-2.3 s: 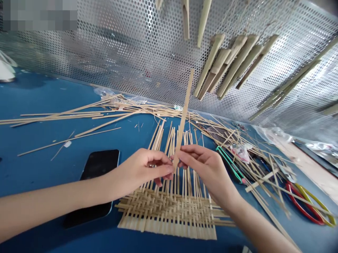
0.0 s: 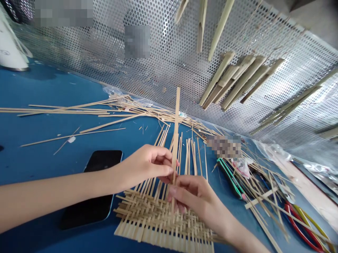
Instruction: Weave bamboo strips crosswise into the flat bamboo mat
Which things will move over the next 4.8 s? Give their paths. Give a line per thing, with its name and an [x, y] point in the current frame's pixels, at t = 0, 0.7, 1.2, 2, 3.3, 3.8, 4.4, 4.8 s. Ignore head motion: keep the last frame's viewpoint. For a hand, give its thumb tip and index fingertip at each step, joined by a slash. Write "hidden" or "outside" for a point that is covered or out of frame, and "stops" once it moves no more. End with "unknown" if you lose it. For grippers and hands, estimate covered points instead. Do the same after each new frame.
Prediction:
flat bamboo strip: [175, 149] [176, 159] [174, 157] [173, 165] [176, 175] [175, 182] [175, 187] [176, 186]
left hand: [176, 171]/[178, 171] [176, 173]/[175, 180] [178, 171]/[175, 176] [176, 167]/[175, 170] [178, 166]/[176, 174] [176, 162]/[176, 165] [176, 160]/[174, 166] [178, 166]/[178, 165]
right hand: [166, 186]/[171, 208] [168, 189]/[166, 217] [170, 177]/[164, 203] [172, 176]/[164, 198] [173, 178]/[164, 203] [170, 190]/[165, 216] [171, 183]/[159, 203] [171, 182]/[160, 194]

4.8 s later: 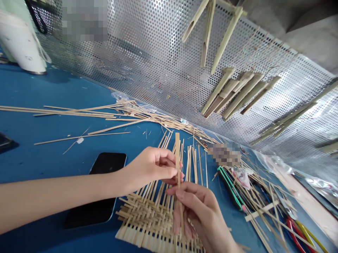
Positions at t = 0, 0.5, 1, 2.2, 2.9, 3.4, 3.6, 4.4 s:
flat bamboo strip: [180, 190] [180, 192] [179, 196] [202, 205] [198, 209] [187, 204] [182, 201] [176, 180]
narrow split bamboo strip: hidden hidden hidden [172, 201] [151, 163] [141, 146] stops
left hand: [182, 171]/[182, 170] [181, 172]/[178, 175] [179, 169]/[177, 175] [176, 162]/[174, 166] unknown
right hand: [175, 186]/[163, 197] [177, 186]/[163, 202] [177, 185]/[162, 199] [195, 186]/[180, 199] [191, 165]/[182, 169] [192, 159]/[184, 161] [188, 159]/[180, 168] [188, 166]/[184, 178]

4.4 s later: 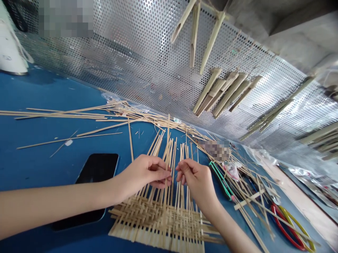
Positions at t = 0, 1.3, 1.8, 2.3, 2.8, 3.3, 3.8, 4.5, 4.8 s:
flat bamboo strip: [166, 176] [174, 179] [176, 170] [184, 150] [187, 147] [188, 147] [188, 148] [189, 149] [179, 162]
left hand: [174, 174]/[170, 176] [177, 190]/[172, 187] [172, 183]/[171, 180] [163, 159]/[163, 157] [161, 153]/[161, 151] [164, 157]/[164, 155] [162, 148]/[159, 152] [160, 137]/[161, 141] [172, 168]/[170, 175]
right hand: [178, 161]/[174, 174] [179, 161]/[178, 162] [202, 145]/[202, 148] [221, 138]/[222, 140] [221, 137]/[223, 138] [215, 138]/[215, 139] [209, 141]/[208, 141] [206, 142]/[205, 140] [198, 149]/[195, 146]

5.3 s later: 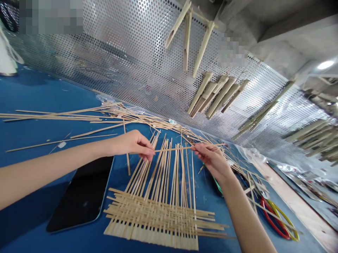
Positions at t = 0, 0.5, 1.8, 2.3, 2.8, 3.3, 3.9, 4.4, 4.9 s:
flat bamboo strip: [182, 148] [180, 142] hidden [210, 145] [221, 150] [240, 143] [235, 139] [222, 137] [227, 137]
narrow split bamboo strip: [127, 145] [127, 145] [104, 92] [161, 151] [178, 162] [180, 152] [180, 162] [173, 180] [170, 190]
left hand: [155, 154]/[154, 158] [144, 143]/[143, 146] [119, 99]/[118, 99] [163, 153]/[164, 149] [168, 169]/[167, 168] [154, 165]/[155, 161] [170, 173]/[170, 175] [174, 188]/[168, 190] [171, 195]/[166, 199]
right hand: [195, 146]/[194, 145] [206, 143]/[206, 143] [214, 141]/[215, 139] [182, 152]/[179, 152] [185, 151]/[184, 154] [205, 142]/[204, 142] [193, 150]/[192, 151] [175, 171]/[178, 170] [199, 150]/[200, 154]

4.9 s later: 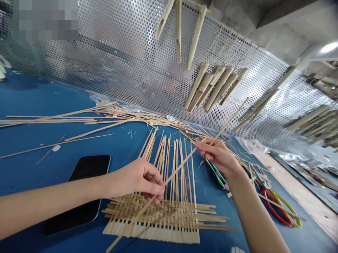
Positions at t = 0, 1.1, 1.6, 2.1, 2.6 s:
flat bamboo strip: [223, 129] [193, 135] [154, 148] [171, 125] [181, 124]
narrow split bamboo strip: [161, 188] [149, 181] [148, 175] [151, 158] [156, 151]
left hand: [167, 192]/[162, 196] [125, 178]/[124, 179] [124, 168]/[124, 168] [125, 150]/[127, 152] [135, 131]/[129, 134]
right hand: [195, 145]/[197, 148] [193, 178]/[193, 178] [183, 194]/[184, 193] [192, 177]/[191, 176] [197, 165]/[199, 167]

